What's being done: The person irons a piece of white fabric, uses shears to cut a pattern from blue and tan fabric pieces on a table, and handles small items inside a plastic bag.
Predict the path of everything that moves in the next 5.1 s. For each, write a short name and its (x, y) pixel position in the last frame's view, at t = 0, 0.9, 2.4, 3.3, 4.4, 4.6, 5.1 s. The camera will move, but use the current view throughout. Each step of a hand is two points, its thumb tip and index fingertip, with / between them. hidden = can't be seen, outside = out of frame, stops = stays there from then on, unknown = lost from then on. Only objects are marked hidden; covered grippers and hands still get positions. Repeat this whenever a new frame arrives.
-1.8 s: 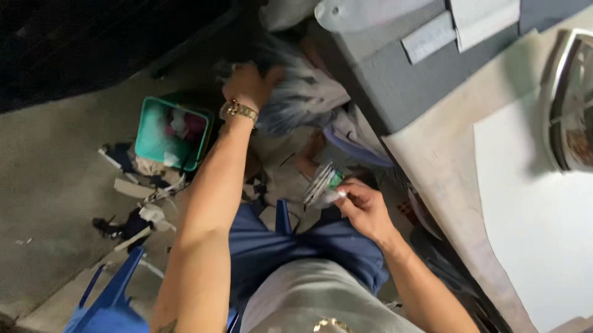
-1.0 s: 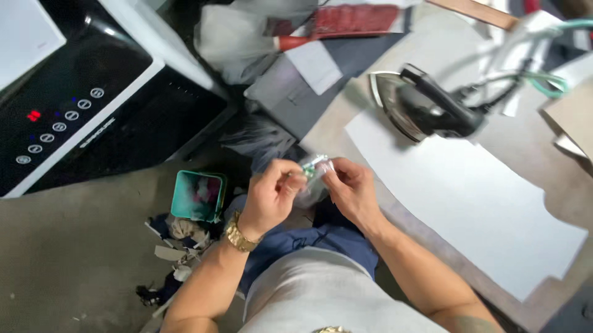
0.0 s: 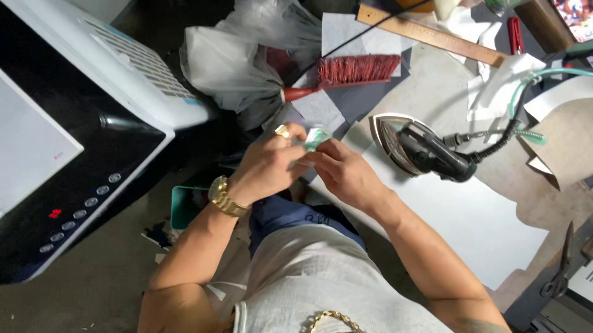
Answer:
small clear plastic bag of items: (315, 140) (281, 67) hidden hidden hidden hidden hidden
steam iron with black handle: (420, 148) (420, 148) (430, 160) (397, 158) (392, 162) stops
red hand brush: (347, 73) (347, 73) (347, 73) (347, 73) (322, 92) (318, 107) (316, 101)
dark navy fabric piece: (361, 97) (361, 97) (361, 97) (361, 97) (371, 88) stops
left hand: (309, 166)/(301, 164) (281, 98)/(284, 95) (305, 86)/(310, 77) (313, 84)/(315, 79) (298, 126)/(291, 121) (294, 134)/(289, 128) (293, 132)/(287, 129)
right hand: (314, 160)/(307, 156) (313, 159)/(317, 142) (463, 150)/(474, 153) (395, 158)/(421, 163) (413, 71)/(421, 72) (401, 73)/(408, 68) (396, 80)/(403, 79)

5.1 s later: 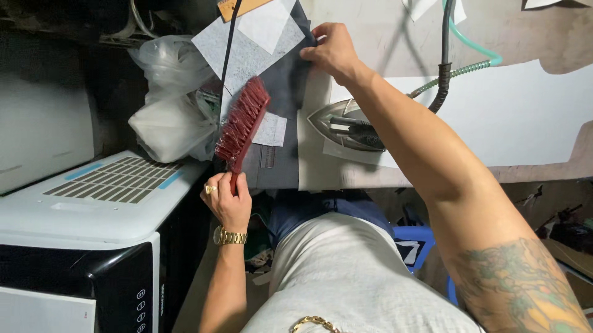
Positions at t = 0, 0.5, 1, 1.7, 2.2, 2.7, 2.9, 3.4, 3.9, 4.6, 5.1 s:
red hand brush: (242, 130) (239, 132) (232, 135) (222, 135) (233, 139) (252, 101) (256, 100) (241, 110) stops
dark navy fabric piece: (287, 79) (287, 80) (330, 43) (347, 29) stops
grey interfacing rectangle: (239, 51) (239, 51) (239, 51) (261, 80) (255, 71) (457, 52) outside outside outside (485, 124) (485, 124)
grey interfacing piece: (267, 130) (267, 130) (267, 130) (279, 134) (278, 130) (456, 112) (556, 102) (567, 155) (567, 155) (567, 155) hidden
left hand: (240, 173)/(234, 174) (243, 176)/(235, 176) (239, 181)/(231, 183) (232, 181)/(225, 183) (238, 179)/(231, 180) (252, 150)/(245, 151) (282, 147)/(273, 142) (279, 151)/(269, 153) (273, 178)/(264, 182) (278, 181)/(267, 184) (274, 178)/(260, 180)
right hand: (300, 53)/(306, 46) (302, 55)/(312, 41) outside/(345, 8) (302, 78)/(299, 53) (273, 86)/(273, 56) outside outside outside outside outside unknown

